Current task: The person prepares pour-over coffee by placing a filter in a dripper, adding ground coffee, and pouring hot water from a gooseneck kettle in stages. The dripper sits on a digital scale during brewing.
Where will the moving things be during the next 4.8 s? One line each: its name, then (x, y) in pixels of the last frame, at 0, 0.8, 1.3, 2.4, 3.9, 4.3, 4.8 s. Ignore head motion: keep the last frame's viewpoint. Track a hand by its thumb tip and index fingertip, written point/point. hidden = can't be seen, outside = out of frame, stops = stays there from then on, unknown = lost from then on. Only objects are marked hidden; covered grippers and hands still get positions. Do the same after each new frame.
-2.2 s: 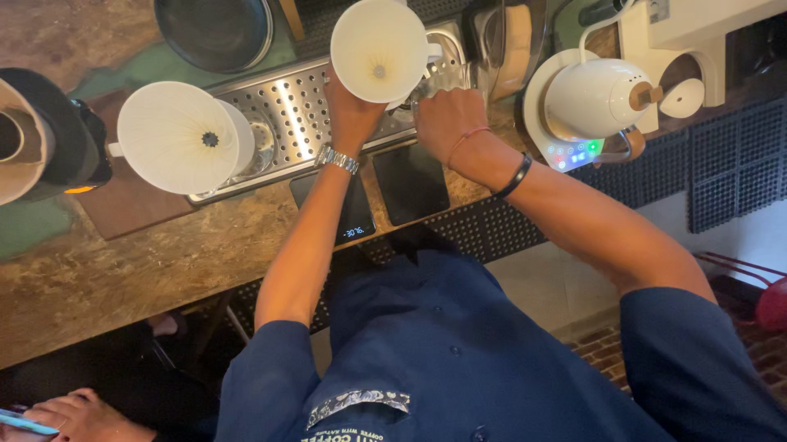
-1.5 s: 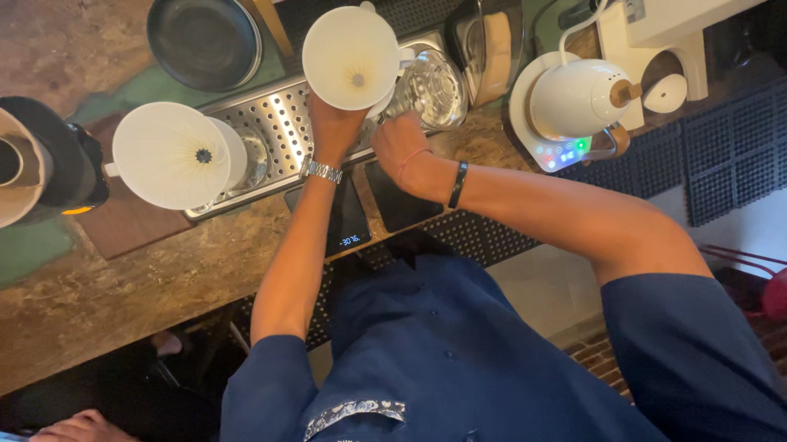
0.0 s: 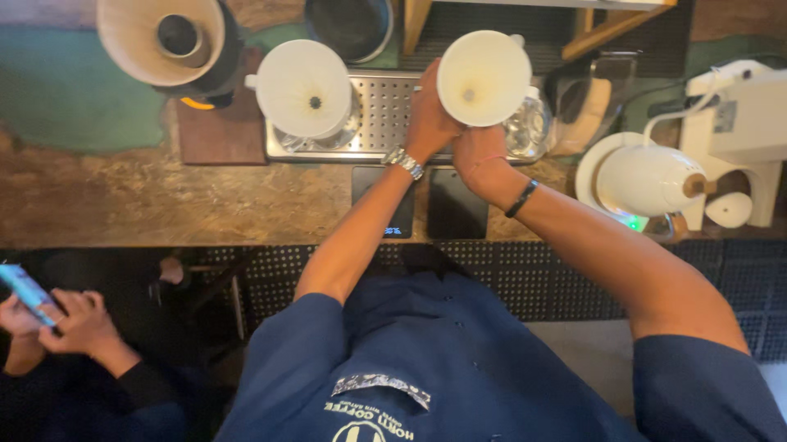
white dripper with paper filter: (482, 80) (453, 75) (424, 106) (386, 217) (397, 213) stops
clear glass coffee server: (525, 126) (516, 119) (523, 154) hidden hidden hidden (384, 192)
left hand: (473, 121)/(452, 62) (455, 107)/(444, 82) (434, 146)/(433, 122) (391, 220)/(382, 191) (330, 224)/(308, 200) (361, 261)/(344, 249) outside
right hand: (461, 146)/(464, 147) (475, 153)/(480, 159) (557, 176)/(544, 184) (424, 209)/(424, 197) (417, 255)/(424, 244) (585, 303)/(566, 308) outside

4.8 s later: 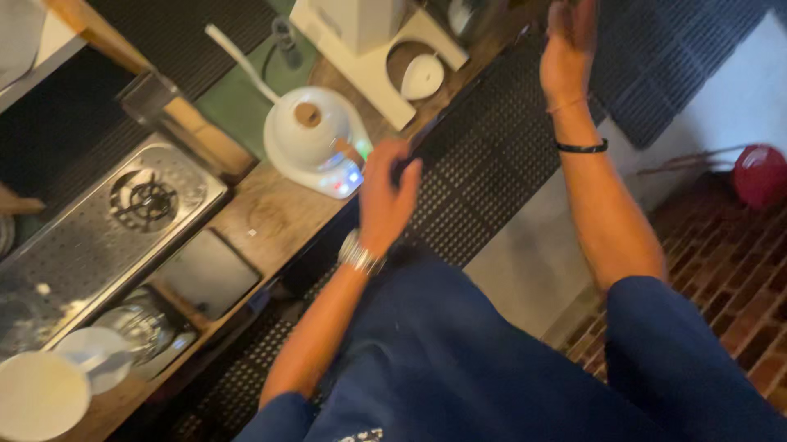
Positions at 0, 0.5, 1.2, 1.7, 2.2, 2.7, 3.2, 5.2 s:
stainless steel dosing cup: hidden (470, 31) (381, 190) (152, 302) (57, 355) (56, 355) (37, 361) (36, 349)
left hand: (413, 169)/(402, 155) (495, 37)/(451, 11) (408, 203)/(354, 175) (159, 391)/(127, 382) (115, 345)/(86, 352) (121, 340)/(94, 340) (121, 338)/(95, 338) (77, 356)/outside
right hand: (562, 9)/(558, 4) outside (388, 219)/(386, 162) (174, 340)/(142, 295) (93, 366)/(26, 349) (89, 368)/(29, 346) (72, 366)/(8, 354) unknown

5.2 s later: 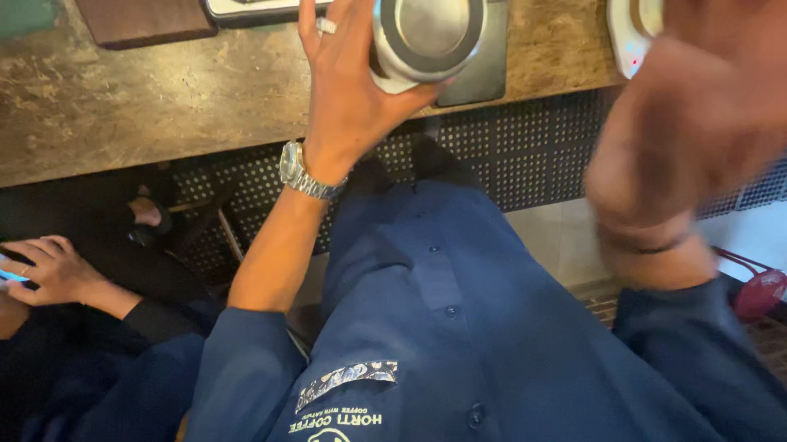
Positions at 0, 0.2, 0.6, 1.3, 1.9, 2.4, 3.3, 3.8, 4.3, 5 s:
stainless steel dosing cup: (428, 32) (418, 50) (424, 29) (449, 41) (425, 49) (427, 33) (441, 2) (592, 64) outside outside
left hand: (437, 82)/outside (436, 97)/(401, 1) (447, 76)/outside (454, 68)/outside (458, 89)/outside (466, 74)/outside (477, 63)/outside (595, 134)/outside outside outside

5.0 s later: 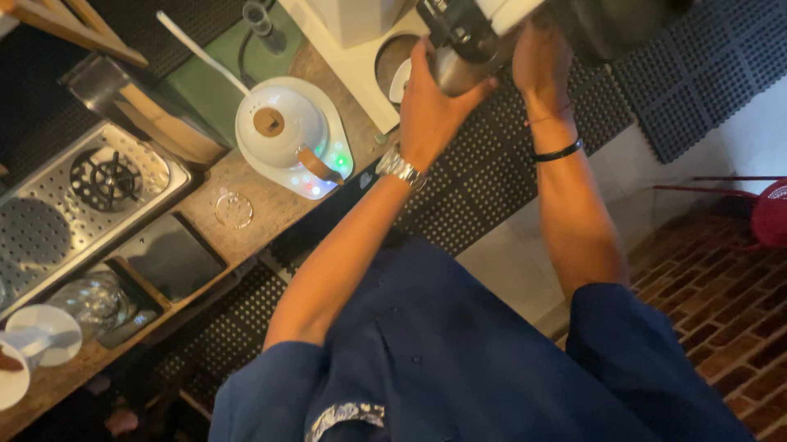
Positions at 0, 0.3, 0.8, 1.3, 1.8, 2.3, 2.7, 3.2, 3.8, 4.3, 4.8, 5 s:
white dripper with paper filter: (17, 359) (17, 359) (17, 359) (17, 359) (17, 359) (3, 345) outside (28, 319) outside outside stops
stainless steel dosing cup: (462, 68) (450, 47) (438, 46) (421, 54) hidden hidden hidden hidden hidden hidden hidden hidden
left hand: (491, 87)/(428, 34) (483, 54)/(415, 17) (469, 51)/(411, 10) (441, 85)/(365, 29) (131, 367)/(152, 360) outside outside outside outside outside outside (30, 364)/(29, 348)
right hand: (530, 16)/(525, 16) (517, 1)/(510, 2) outside/(505, 2) (508, 30)/(510, 29) (269, 275)/(274, 281) (41, 330)/(45, 318) (61, 333)/(78, 341) (66, 337)/(80, 340) (62, 333)/(81, 341) (34, 310)/(46, 316) (76, 291)/(76, 279) (130, 297)/(136, 283)

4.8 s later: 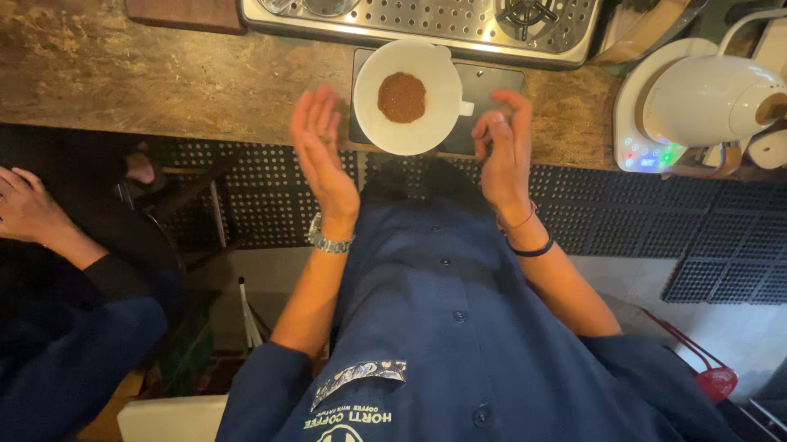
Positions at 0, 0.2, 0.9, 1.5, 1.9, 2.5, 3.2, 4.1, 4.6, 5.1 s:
white gooseneck kettle: (711, 102) (711, 102) (711, 102) (711, 102) (711, 102) (711, 102) (711, 102) (711, 102) (711, 102) (741, 92)
left hand: (308, 134)/(310, 92) (307, 124)/(298, 99) (363, 144)/(346, 117) (363, 144)/(346, 119) (350, 182)/(343, 170) (376, 196)/(370, 207) (417, 190)/(401, 189) (443, 198)/(421, 200) (431, 205)/(421, 206) (428, 209)/(417, 210)
right hand: (494, 118)/(488, 99) (466, 146)/(471, 134) (413, 152)/(427, 140) (417, 148)/(427, 137) (433, 181)/(437, 173) (479, 191)/(488, 186) (675, 198)/(666, 193) (639, 189)/(669, 164) (763, 165)/(741, 157) (755, 139)/(733, 155)

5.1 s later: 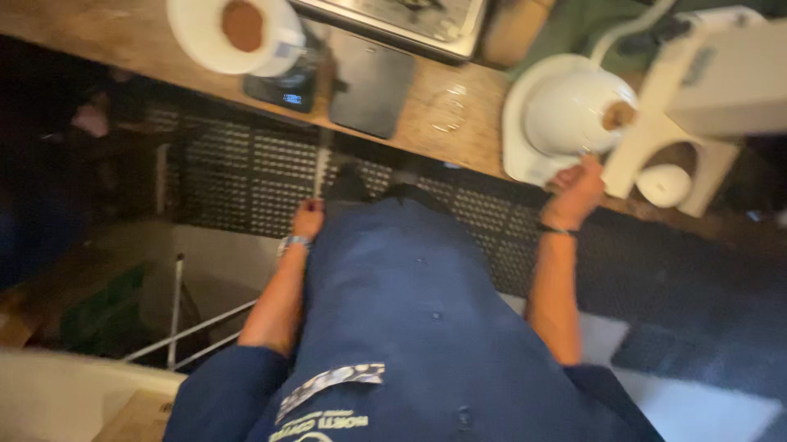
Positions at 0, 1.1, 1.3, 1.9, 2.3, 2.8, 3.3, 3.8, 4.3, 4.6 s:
white gooseneck kettle: (578, 112) (468, 169) (437, 176) (361, 179) (313, 169) (299, 159) (300, 161) (300, 158) (291, 154) (287, 153)
left hand: (319, 193)/(313, 195) (303, 148)/(286, 102) (300, 146)/(284, 101) (307, 156)/(332, 155) (277, 144)/(313, 145) (266, 139)/(303, 142) (270, 141)/(306, 148) (267, 139)/(305, 146) (271, 143)/(308, 150) (273, 145)/(309, 151)
right hand: (589, 158)/(573, 172) (501, 235)/(484, 262) (470, 243)/(454, 265) (397, 239)/(392, 266) (348, 227)/(345, 243) (333, 222)/(333, 240) (333, 220)/(334, 239) (333, 218)/(334, 237) (326, 212)/(326, 235) (322, 211)/(322, 233)

